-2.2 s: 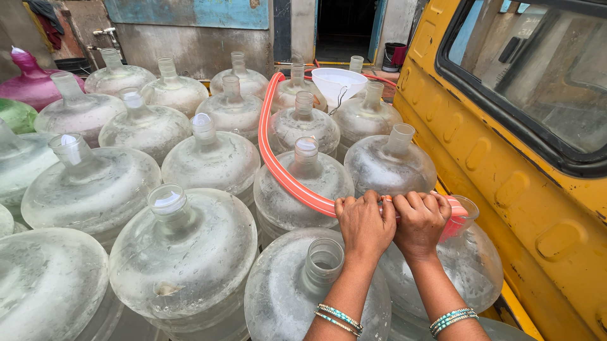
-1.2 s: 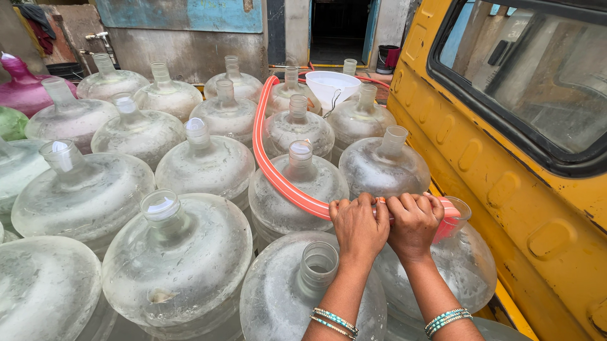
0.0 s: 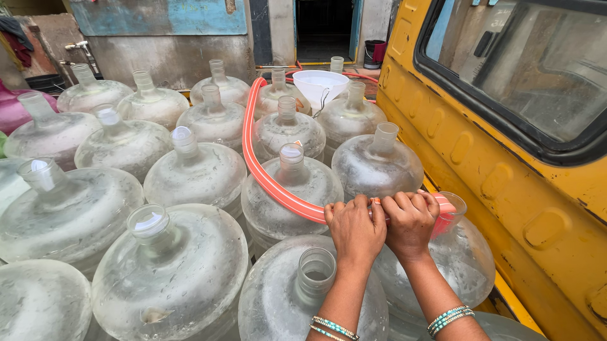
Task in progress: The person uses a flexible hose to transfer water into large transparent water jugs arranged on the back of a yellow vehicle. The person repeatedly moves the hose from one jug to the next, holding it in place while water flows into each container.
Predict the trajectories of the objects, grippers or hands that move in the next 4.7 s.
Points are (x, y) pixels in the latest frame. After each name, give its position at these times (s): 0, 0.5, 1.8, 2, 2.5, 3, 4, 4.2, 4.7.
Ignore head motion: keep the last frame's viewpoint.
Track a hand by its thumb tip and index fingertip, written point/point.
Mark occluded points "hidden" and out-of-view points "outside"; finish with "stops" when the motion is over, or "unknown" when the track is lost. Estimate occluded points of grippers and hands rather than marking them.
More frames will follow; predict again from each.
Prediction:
orange striped hose: (276, 191) (276, 191) (276, 193) (276, 192) (275, 192) (294, 204) (291, 203) (283, 199) (268, 189)
right hand: (376, 201)/(386, 208) (377, 202)/(385, 208) (377, 201)/(386, 207) (377, 201)/(386, 207) (376, 204)/(385, 206) (384, 211)/(391, 212) (383, 212)/(390, 213) (385, 225)/(387, 212) (378, 226)/(385, 213)

